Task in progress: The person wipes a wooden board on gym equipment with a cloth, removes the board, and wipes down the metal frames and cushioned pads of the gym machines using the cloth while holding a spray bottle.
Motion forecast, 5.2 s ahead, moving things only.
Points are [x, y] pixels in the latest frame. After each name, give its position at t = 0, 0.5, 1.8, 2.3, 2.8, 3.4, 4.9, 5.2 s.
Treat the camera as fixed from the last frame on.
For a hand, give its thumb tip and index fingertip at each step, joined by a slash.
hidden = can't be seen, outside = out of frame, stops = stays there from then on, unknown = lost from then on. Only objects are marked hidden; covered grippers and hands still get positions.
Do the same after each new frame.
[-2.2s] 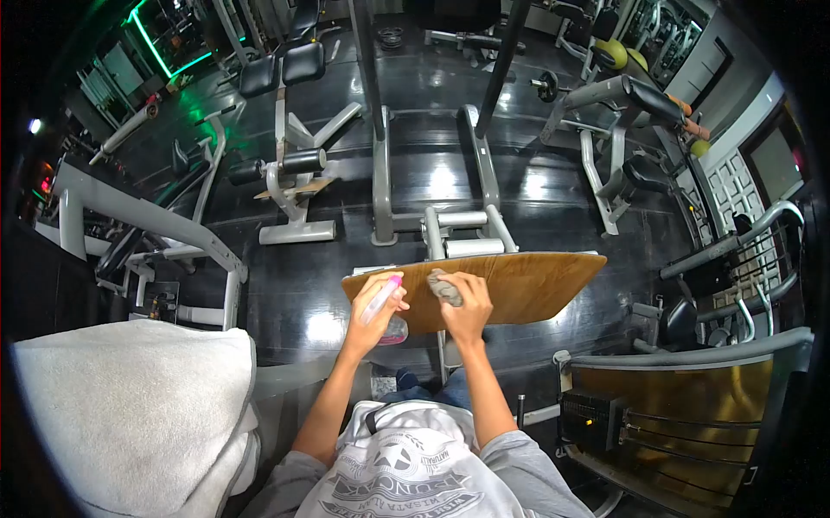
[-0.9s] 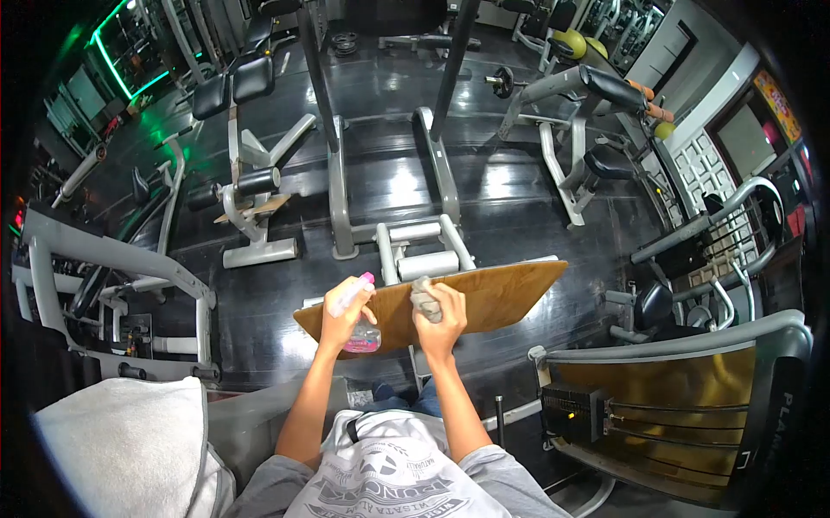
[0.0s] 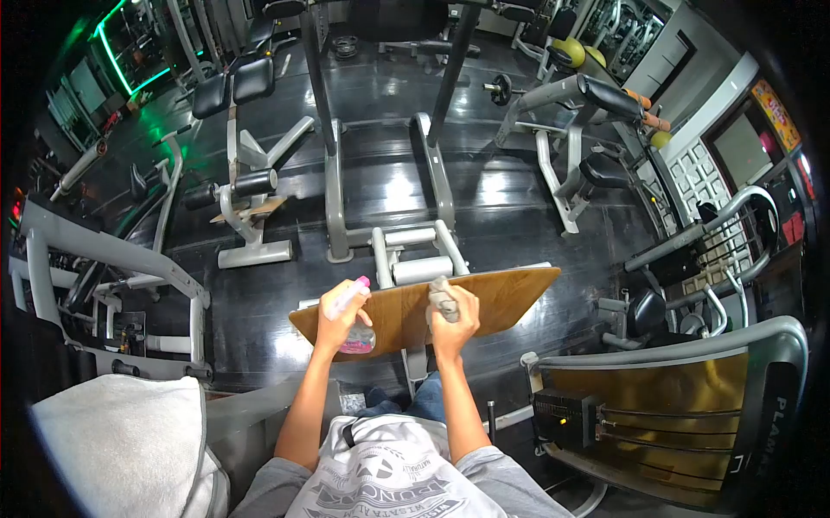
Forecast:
clear spray bottle with pink nozzle: [355, 322] [356, 322] [449, 299] [449, 292] [452, 285] [451, 284] [498, 278] [498, 278]
gray cleaning cloth: [442, 299] [490, 297] [496, 263] [482, 270] [506, 269] [522, 266] [484, 274] [526, 264]
left hand: [364, 288]/[367, 294] [362, 288]/[367, 291] [465, 267]/[463, 277] [462, 264]/[460, 273] [464, 260]/[457, 273] [466, 263]/[458, 273] [489, 254]/[484, 272] [487, 256]/[484, 272]
right hand: [439, 302]/[446, 284] [485, 293]/[493, 282] [495, 267]/[493, 256] [470, 272]/[463, 271] [500, 275]/[495, 272] [528, 271]/[512, 268] [492, 275]/[477, 272] [531, 267]/[514, 266]

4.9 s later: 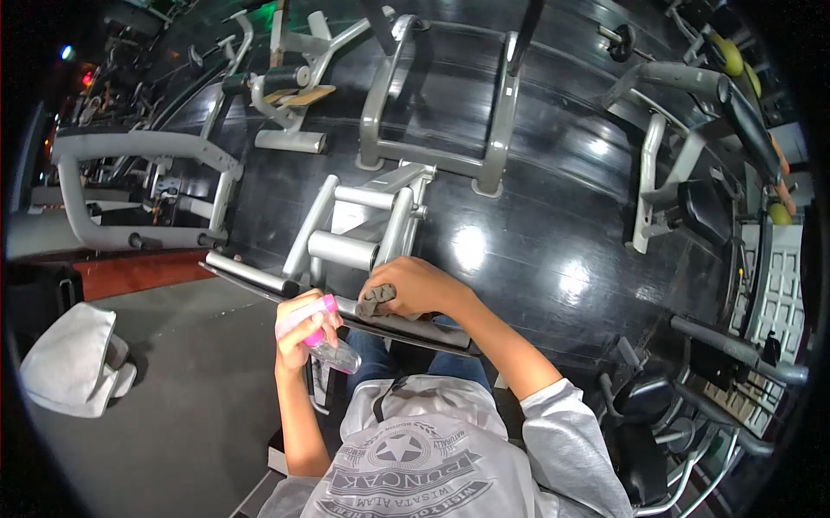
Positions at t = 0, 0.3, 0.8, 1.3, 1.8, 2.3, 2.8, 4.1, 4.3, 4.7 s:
clear spray bottle with pink nozzle: [326, 343] [330, 341] [326, 336] [326, 332] [324, 339] [325, 343] [325, 345] [511, 413] [544, 416] [563, 413]
gray cleaning cloth: [377, 302] [452, 314] [360, 286] [423, 301] [405, 298] [485, 320] [505, 309] [482, 334] stops
left hand: [317, 314]/[334, 318] [320, 312]/[336, 317] [316, 310]/[332, 316] [320, 313]/[337, 318] [329, 309]/[339, 317] [327, 306]/[340, 317] [322, 300]/[334, 313] [480, 401]/[493, 397] [515, 408]/[524, 402] [532, 408]/[539, 402]
right hand: [388, 307]/[368, 296] [452, 323]/[433, 308] [360, 289]/[352, 284] [416, 306]/[405, 301] [406, 301]/[390, 293] [474, 322]/[469, 308] [494, 316]/[493, 309] [482, 332]/[467, 338] [476, 326]/[468, 344] [487, 322]/[475, 334]

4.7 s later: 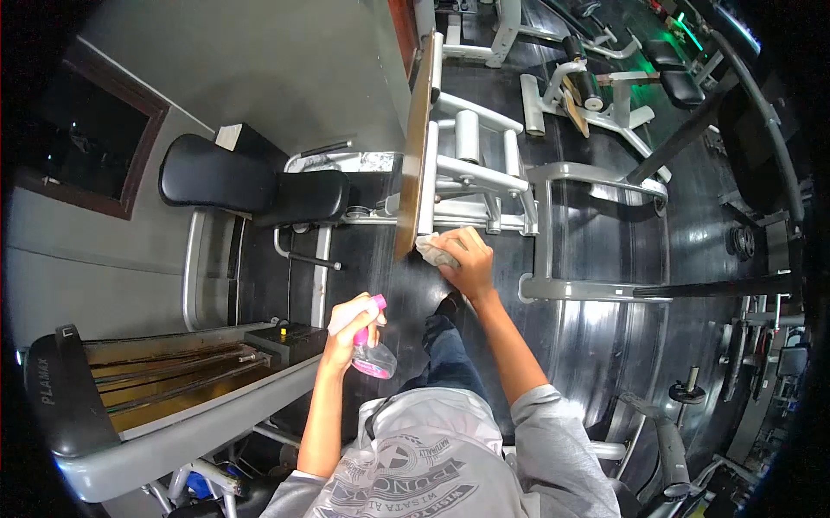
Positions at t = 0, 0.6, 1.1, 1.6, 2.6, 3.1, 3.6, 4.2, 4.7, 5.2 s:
clear spray bottle with pink nozzle: [368, 346] [391, 331] [460, 235] [461, 159] [459, 152] [452, 145] [453, 137] stops
gray cleaning cloth: [437, 251] [473, 250] [519, 176] [512, 154] [440, 112] [431, 143] [428, 152] [423, 162] [441, 147] [447, 151]
left hand: [374, 306]/[377, 317] [402, 280]/[408, 290] [473, 179]/[470, 199] [454, 130]/[449, 140] [448, 127]/[446, 135] [429, 117]/[434, 138] [437, 118]/[439, 137] stops
right hand: [443, 257]/[436, 240] [471, 255]/[468, 238] [511, 165]/[511, 160] [506, 143]/[502, 139] [429, 112]/[434, 99] [419, 135]/[415, 131] [421, 143]/[415, 144] [408, 150]/[405, 154] [429, 139]/[432, 146] [432, 146]/[428, 151]

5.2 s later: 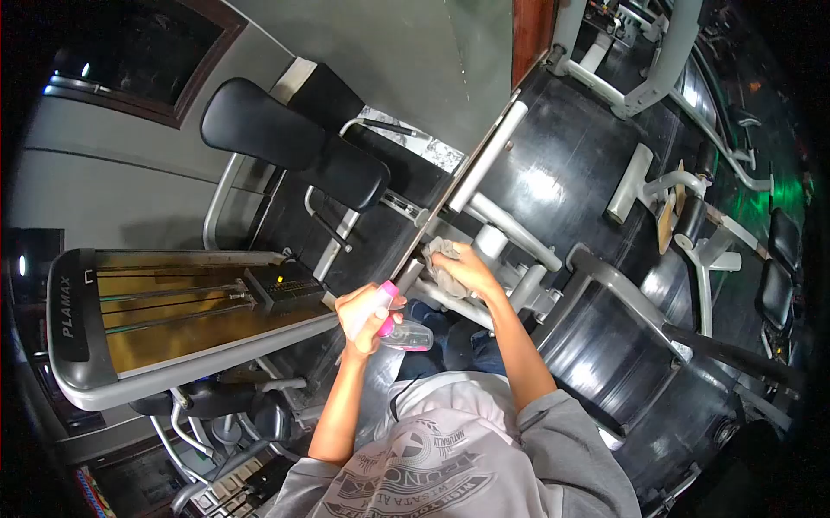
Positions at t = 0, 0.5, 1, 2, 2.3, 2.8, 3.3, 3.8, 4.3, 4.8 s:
clear spray bottle with pink nozzle: [394, 329] [395, 331] [393, 330] [397, 329] [401, 323] [439, 264] [452, 244] [452, 236] [449, 243] [440, 250]
gray cleaning cloth: [445, 265] [447, 255] [447, 245] [457, 212] [504, 139] [498, 161] [533, 107] [535, 125] [507, 148] [508, 151]
left hand: [381, 306]/[398, 297] [382, 303]/[397, 296] [379, 303]/[398, 297] [385, 299]/[398, 292] [397, 293]/[406, 287] [447, 228]/[455, 230] [458, 209]/[463, 215] [453, 211]/[460, 214] [441, 210]/[453, 211] [423, 198]/[445, 202]
right hand: [429, 256]/[428, 251] [448, 227]/[436, 230] [455, 215]/[443, 219] [458, 191]/[473, 179] [499, 125]/[510, 122] [485, 156]/[498, 147] [527, 96]/[536, 92] [520, 101]/[523, 116] [499, 151]/[503, 131] [501, 156]/[499, 136]

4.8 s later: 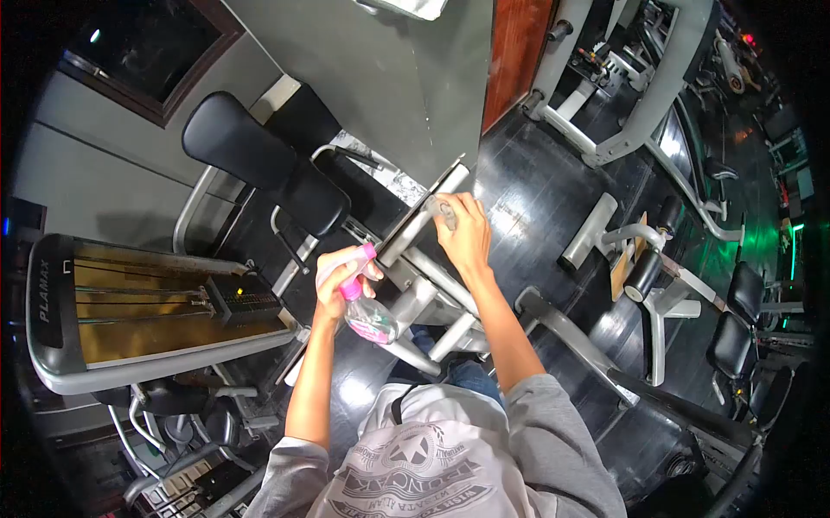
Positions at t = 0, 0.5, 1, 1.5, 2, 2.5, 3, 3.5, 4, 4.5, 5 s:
clear spray bottle with pink nozzle: [362, 304] [360, 308] [359, 309] [359, 308] [361, 307] [361, 304] [391, 274] [397, 268] [403, 262] [405, 259] [398, 270]
gray cleaning cloth: [444, 214] [392, 274] [391, 273] [398, 277] [414, 256] [435, 231] [459, 238] [453, 218] [467, 192] [475, 207] [440, 263]
left hand: [350, 260]/[373, 261] [333, 250]/[363, 257] [339, 252]/[365, 261] [340, 251]/[368, 252] [347, 258]/[371, 257] [350, 257]/[374, 257] [396, 239]/[410, 244] [401, 240]/[411, 247] [401, 235]/[405, 245] [408, 234]/[407, 240] [400, 228]/[412, 234]
right hand: [436, 217]/[436, 199] [393, 274]/[386, 260] [393, 277]/[383, 269] [402, 283]/[389, 273] [419, 236]/[426, 233] [441, 213]/[447, 211] [463, 222]/[466, 217] [458, 196]/[462, 195] [463, 171]/[461, 166] [471, 197]/[469, 183] [436, 265]/[438, 249]

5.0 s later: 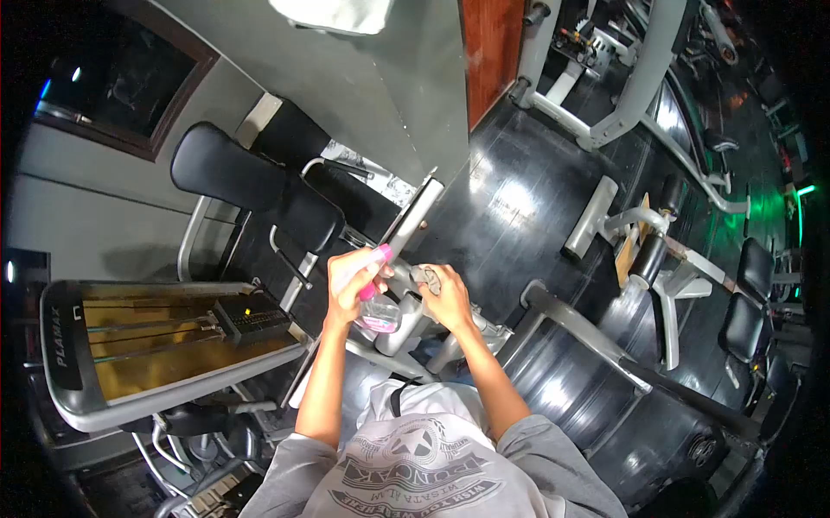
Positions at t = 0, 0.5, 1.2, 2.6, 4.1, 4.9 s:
clear spray bottle with pink nozzle: [375, 300] [394, 360] [387, 370] [394, 366] [403, 358] [404, 354]
gray cleaning cloth: [427, 280] [450, 295] [410, 268] [444, 302] [465, 298] [440, 280]
left hand: [370, 261]/[386, 261] [398, 300]/[402, 317] [378, 322]/[392, 325] [395, 320]/[399, 328] [384, 324]/[397, 316] [379, 327]/[396, 329]
right hand: [423, 282]/[424, 265] [443, 296]/[450, 279] [401, 271]/[403, 255] [439, 298]/[443, 286] [457, 297]/[461, 292] [433, 278]/[439, 271]

